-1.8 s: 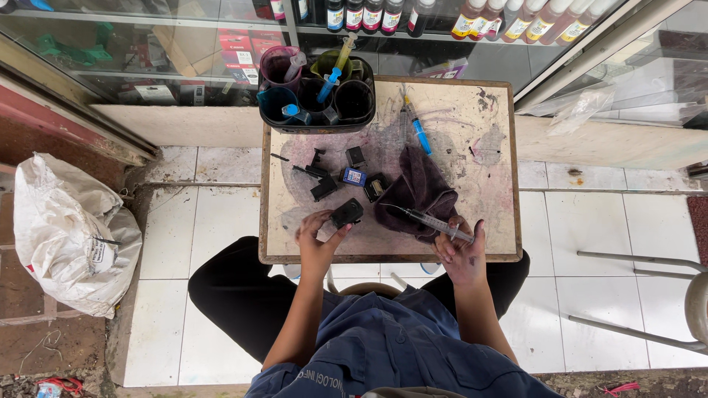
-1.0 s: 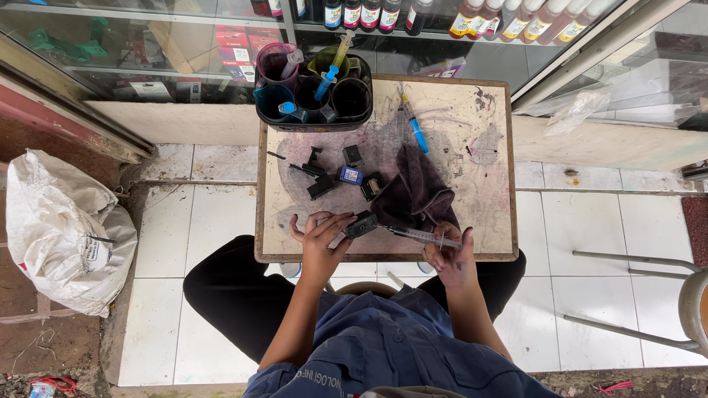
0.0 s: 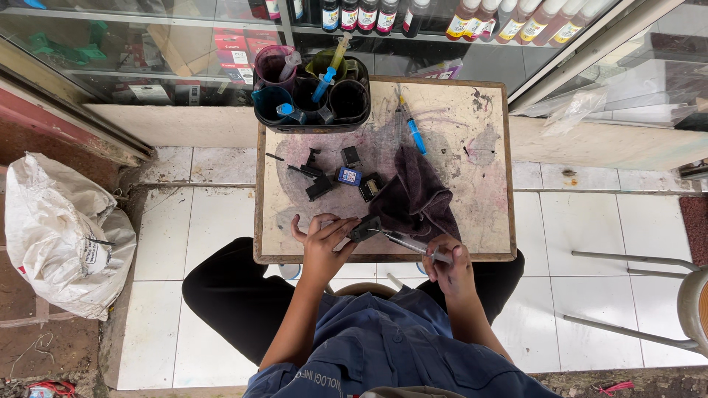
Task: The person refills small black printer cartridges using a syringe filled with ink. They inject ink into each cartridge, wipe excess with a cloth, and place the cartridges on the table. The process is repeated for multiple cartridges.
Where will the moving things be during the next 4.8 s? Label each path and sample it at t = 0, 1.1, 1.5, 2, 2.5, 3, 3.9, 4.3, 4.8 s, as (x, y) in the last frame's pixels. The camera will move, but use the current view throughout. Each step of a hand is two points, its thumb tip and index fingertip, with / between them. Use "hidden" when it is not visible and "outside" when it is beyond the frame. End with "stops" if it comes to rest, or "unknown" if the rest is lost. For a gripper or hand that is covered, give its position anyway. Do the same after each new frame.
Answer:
clear syringe with needle: (418, 245) (423, 243) (417, 250) (425, 238) (426, 240) (423, 241) (428, 233) (430, 235) (419, 239)
right hand: (460, 245)/(426, 251) (459, 228)/(432, 242) (447, 239)/(424, 251) (461, 217)/(432, 232) (463, 222)/(434, 236) (455, 226)/(429, 240) (467, 212)/(440, 232) (463, 213)/(438, 233) (437, 222)/(419, 238)

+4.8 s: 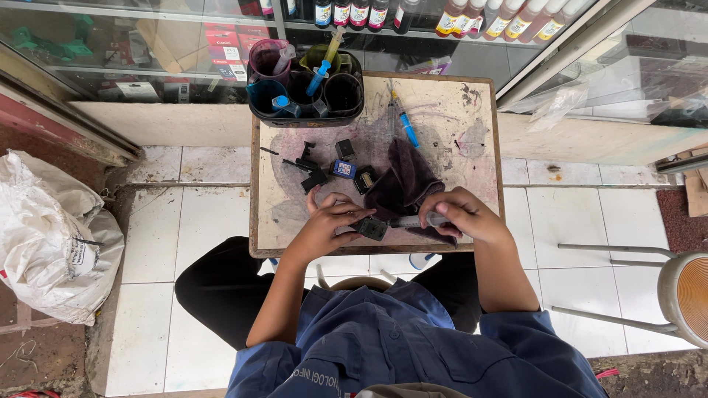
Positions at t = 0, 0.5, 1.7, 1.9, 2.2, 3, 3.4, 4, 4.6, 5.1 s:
clear syringe with needle: (420, 221) (412, 217) (412, 213) (412, 213) (411, 211) (411, 211) (412, 211) (411, 198) stops
right hand: (439, 203)/(420, 221) (425, 195)/(403, 206) (425, 190)/(423, 205) (424, 189)/(426, 208) (422, 188)/(426, 208) (423, 187)/(426, 208) (426, 187)/(420, 200) (424, 173)/(416, 192) (424, 168)/(418, 187) (423, 167)/(417, 187)

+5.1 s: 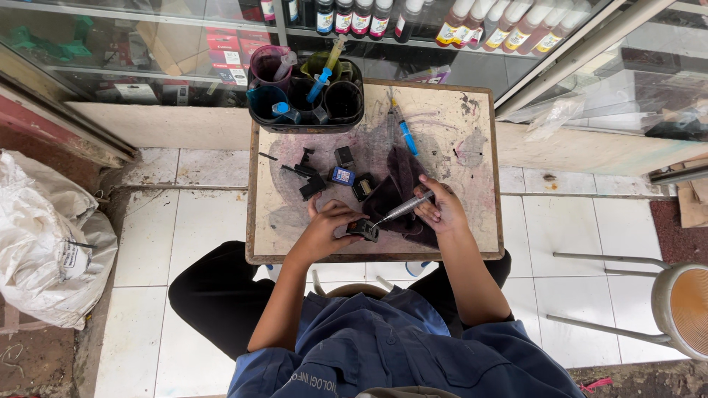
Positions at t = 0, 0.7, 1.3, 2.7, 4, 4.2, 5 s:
black printer cartridge: (363, 229) (332, 212) (308, 206) (337, 207) (321, 204) stops
clear syringe with needle: (408, 206) (415, 125) (352, 105) stops
dark purple cloth: (400, 193) (400, 193) (400, 193) (460, 190) (420, 209) (423, 209) (430, 210)
left hand: (364, 238)/(366, 217) (331, 221)/(318, 211) (301, 213)/(298, 210) (336, 210)/(328, 201) (314, 207)/(320, 205) (315, 209)/(319, 207) (315, 211)/(312, 205)
right hand: (421, 177)/(414, 196) (426, 128)/(427, 122) (370, 148)/(381, 130) (460, 217)/(462, 219) (339, 238)/(334, 218) (341, 240)/(336, 219) (366, 238)/(353, 221)

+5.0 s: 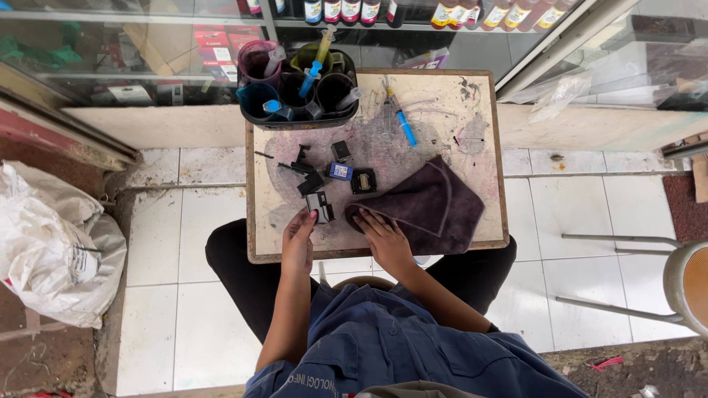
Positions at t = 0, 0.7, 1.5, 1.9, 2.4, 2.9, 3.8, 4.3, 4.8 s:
black printer cartridge: (320, 207) (367, 216) (369, 219) (358, 215) (363, 216) stops
left hand: (314, 212)/(312, 205) (372, 219)/(369, 211) (372, 223)/(374, 223) (358, 220)/(359, 213) (365, 226)/(367, 217) (362, 225)/(366, 220) (370, 228)/(357, 215) stops
right hand: (368, 235)/(354, 218) (390, 234)/(381, 216) (385, 232)/(384, 225) (428, 202)/(428, 189) (381, 240)/(382, 225) (390, 239)/(395, 229) (384, 235)/(382, 226) (379, 230)/(380, 224) (383, 222)/(381, 220)

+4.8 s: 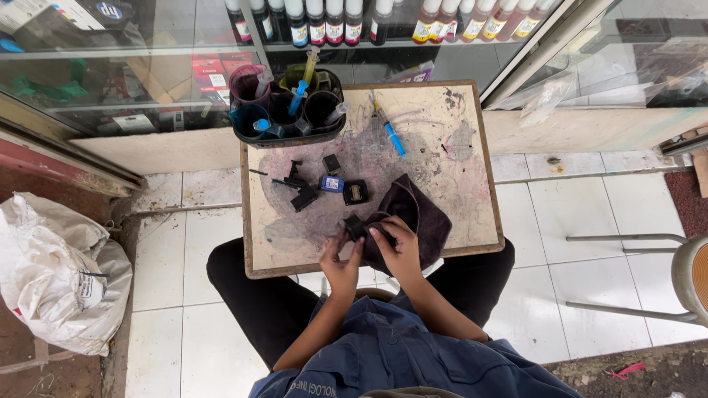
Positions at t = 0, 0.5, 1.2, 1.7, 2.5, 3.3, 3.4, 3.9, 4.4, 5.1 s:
black printer cartridge: (355, 228) (356, 223) (375, 232) (368, 232) (371, 234) (373, 240) (378, 239) (361, 227) (359, 237) (362, 241)
left hand: (362, 239)/(346, 228) (361, 236)/(353, 223) (379, 245)/(370, 227) (374, 240)/(366, 226) (381, 242)/(380, 235) (381, 246)/(379, 240) (383, 246)/(380, 233) (369, 233)/(358, 215) (365, 238)/(358, 230) (368, 244)/(362, 231)
right hand: (371, 228)/(370, 226) (369, 224)/(363, 215) (389, 208)/(382, 209) (373, 226)/(367, 216) (380, 221)/(365, 227) (389, 210)/(375, 221) (392, 205)/(379, 214) (436, 203)/(418, 202) (366, 242)/(364, 226) (373, 227)/(373, 214)

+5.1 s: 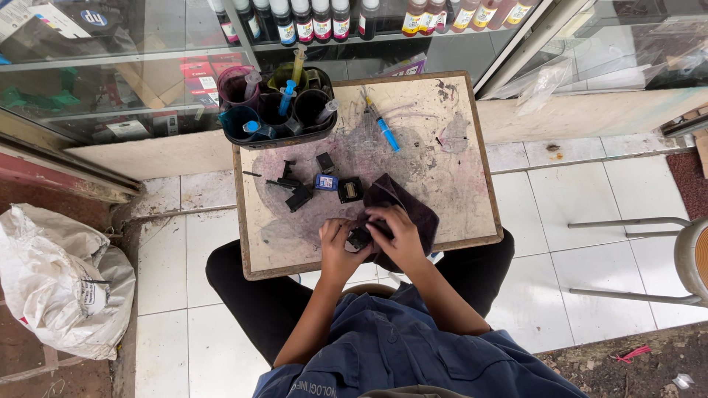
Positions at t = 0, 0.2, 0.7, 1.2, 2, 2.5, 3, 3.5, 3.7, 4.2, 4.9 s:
black printer cartridge: (358, 238) (356, 237) (357, 228) (348, 221) (357, 232) (352, 226) (359, 238) (351, 229) (326, 219) (344, 226) (345, 226)
dark purple cloth: (400, 217) (401, 216) (392, 223) (402, 223) (405, 225) (405, 226) (406, 228) (404, 225) (401, 239) (397, 230) (391, 239)
left hand: (366, 240)/(358, 228) (363, 236)/(357, 228) (363, 235)/(355, 219) (353, 230)/(345, 212) (366, 237)/(355, 228) (358, 235)/(348, 221) (367, 242)/(358, 227) (362, 237)/(348, 225) (333, 226)/(320, 218) (333, 222)/(345, 224) (333, 224)/(351, 222)
right hand: (368, 224)/(367, 211) (359, 233)/(357, 222) (393, 205)/(393, 201) (432, 213)/(445, 211) (372, 238)/(367, 231) (379, 241)/(367, 233) (379, 237)/(367, 228) (375, 237)/(368, 230) (409, 208)/(400, 198) (359, 244)/(346, 243) (388, 219)/(372, 212)

